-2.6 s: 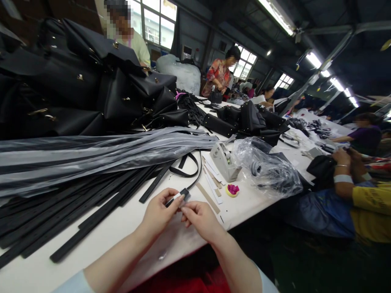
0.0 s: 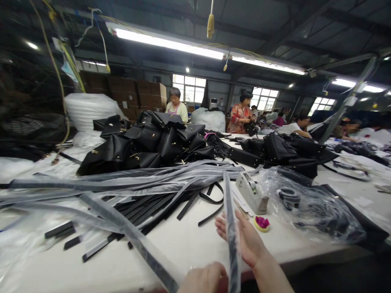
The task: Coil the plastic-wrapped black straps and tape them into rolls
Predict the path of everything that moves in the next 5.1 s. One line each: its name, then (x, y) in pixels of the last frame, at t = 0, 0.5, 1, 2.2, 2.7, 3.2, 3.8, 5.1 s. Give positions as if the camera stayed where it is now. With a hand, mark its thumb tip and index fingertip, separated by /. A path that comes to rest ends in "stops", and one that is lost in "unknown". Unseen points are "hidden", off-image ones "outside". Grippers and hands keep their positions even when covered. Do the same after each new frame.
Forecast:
plastic-wrapped black strap: (233, 244) (202, 246) (276, 279) (210, 189) (243, 212) (235, 219) (225, 227) (213, 206)
left hand: (218, 285)/(221, 276) (188, 267)/(190, 263) outside (183, 174)/(180, 176) unknown

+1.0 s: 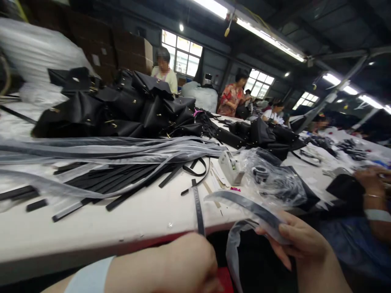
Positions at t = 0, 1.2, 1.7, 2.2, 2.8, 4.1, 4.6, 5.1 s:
plastic-wrapped black strap: (237, 228) (191, 161) (219, 181) (211, 186) (202, 193) (193, 175) (207, 184) (189, 173)
left hand: (223, 278)/(210, 289) (164, 143)/(161, 145) unknown
right hand: (275, 227)/(255, 232) (210, 196)/(207, 195) (219, 181)/(212, 197) unknown

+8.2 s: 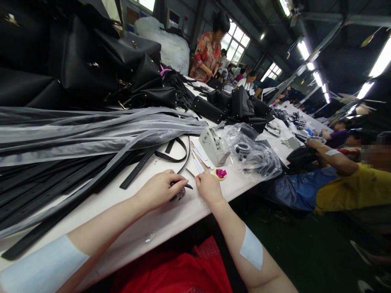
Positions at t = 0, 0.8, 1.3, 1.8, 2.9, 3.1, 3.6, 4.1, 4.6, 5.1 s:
plastic-wrapped black strap: (178, 191) (167, 192) (170, 191) (181, 190) (180, 189) (175, 191) (176, 191) (178, 191) (180, 192) (183, 192)
brown paper strip: (191, 174) (201, 173) (188, 195) (192, 182) (186, 196) (186, 187) (186, 188) (184, 188) (189, 188) (192, 195)
white and brown paper strip: hidden (202, 172) (191, 192) (193, 180) (188, 199) (192, 194) (190, 194) (185, 190) (189, 187) (192, 194)
left hand: (187, 182)/(187, 184) (179, 170)/(177, 177) (181, 170)/(180, 173) (188, 183)/(188, 186) (184, 179)/(181, 189) (181, 175)/(181, 182) (181, 175)/(182, 181) (182, 178)/(183, 184) (186, 183)/(179, 193) (186, 188)/(185, 191)
right hand: (197, 177)/(198, 180) (207, 173)/(206, 172) (195, 185)/(192, 206) (194, 185)/(198, 194) (186, 189)/(184, 192) (199, 192)/(191, 185) (197, 194)/(189, 191) (199, 194)/(189, 198) (195, 197)/(193, 202) (197, 177)/(197, 189)

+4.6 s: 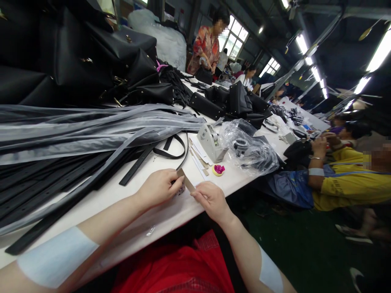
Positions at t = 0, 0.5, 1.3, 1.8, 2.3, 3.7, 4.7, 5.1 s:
plastic-wrapped black strap: (179, 187) (181, 187) (178, 183) (178, 187) (179, 189) (169, 186) (171, 187) (173, 187)
brown paper strip: (187, 182) (190, 189) (180, 169) (190, 189) (186, 181) (190, 174) stops
white and brown paper strip: (187, 182) (190, 189) (180, 165) (188, 176) (192, 181) (189, 193) (182, 210) (181, 202)
left hand: (184, 178)/(178, 188) (184, 183)/(183, 187) (190, 186)/(187, 182) (187, 180)/(185, 185) (189, 187)/(190, 190) (176, 166)/(177, 171) (179, 169)/(178, 172) (180, 170)/(179, 173)
right hand: (194, 192)/(192, 197) (195, 172)/(196, 185) (203, 167)/(202, 174) (204, 174)/(204, 183) (202, 176)/(202, 185) (184, 192)/(187, 195) (182, 213)/(184, 217) (175, 199)/(178, 202)

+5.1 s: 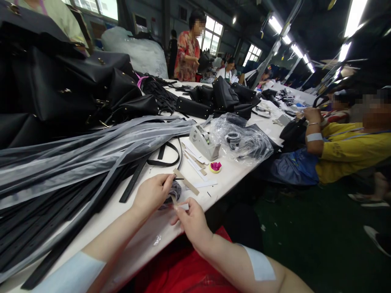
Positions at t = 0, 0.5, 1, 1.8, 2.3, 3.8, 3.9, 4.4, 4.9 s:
plastic-wrapped black strap: (171, 194) (173, 203) (189, 197) (182, 198) (181, 195) (175, 187) (177, 188) (175, 177) (176, 179)
white and brown paper strip: (181, 207) (176, 190) (179, 188) (184, 185) (183, 189) (176, 180) stops
piece of clear tape: hidden hidden hidden hidden hidden (217, 144) (220, 151) (205, 164) (179, 184)
left hand: (174, 176)/(175, 179) (176, 183)/(174, 196) (191, 197)/(196, 198) (185, 187)/(185, 193) (185, 193)/(182, 184) (177, 174)/(180, 173) (177, 175)/(180, 174) (176, 172)/(177, 169) (178, 177)/(179, 171)
right hand: (174, 205)/(178, 207) (177, 184)/(179, 185) (186, 182)/(183, 187) (185, 185)/(182, 181) (183, 189)/(185, 186) (219, 144)/(219, 148) (220, 148)/(221, 151) (208, 161)/(208, 165) (180, 183)/(182, 189)

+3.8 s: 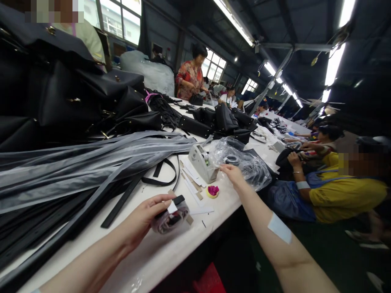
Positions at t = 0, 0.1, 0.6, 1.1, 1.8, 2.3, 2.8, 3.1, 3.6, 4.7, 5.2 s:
plastic-wrapped black strap: (170, 216) (171, 217) (171, 204) (172, 205) (178, 215) (234, 171) (231, 156) (223, 161) hidden hidden hidden
plastic-wrapped black strap: (92, 195) (92, 195) (92, 195) (92, 195) (92, 195) (92, 195) (92, 195) (92, 195) (92, 195) (142, 235) outside
white and brown paper strip: (172, 208) (173, 208) (173, 205) (172, 206) (178, 219) (235, 176) (232, 153) hidden hidden hidden hidden
piece of clear tape: (217, 168) (219, 175) (203, 189) (175, 212) hidden hidden hidden hidden hidden hidden hidden
left hand: (175, 201)/(176, 198) (174, 202)/(177, 199) (174, 198)/(174, 194) (175, 204)/(176, 196) (173, 214)/(180, 207) (179, 225)/(183, 205) (178, 221)/(181, 211) (179, 222)/(181, 211) (181, 220)/(181, 213) (133, 266)/(132, 268) outside
right hand: (219, 168)/(218, 171) (219, 172)/(220, 175) (207, 187)/(207, 190) (176, 211)/(177, 219) (166, 212)/(166, 220) (226, 175)/(232, 168) (230, 157)/(229, 152) (217, 168)/(215, 163) (215, 163)/(214, 162) unknown

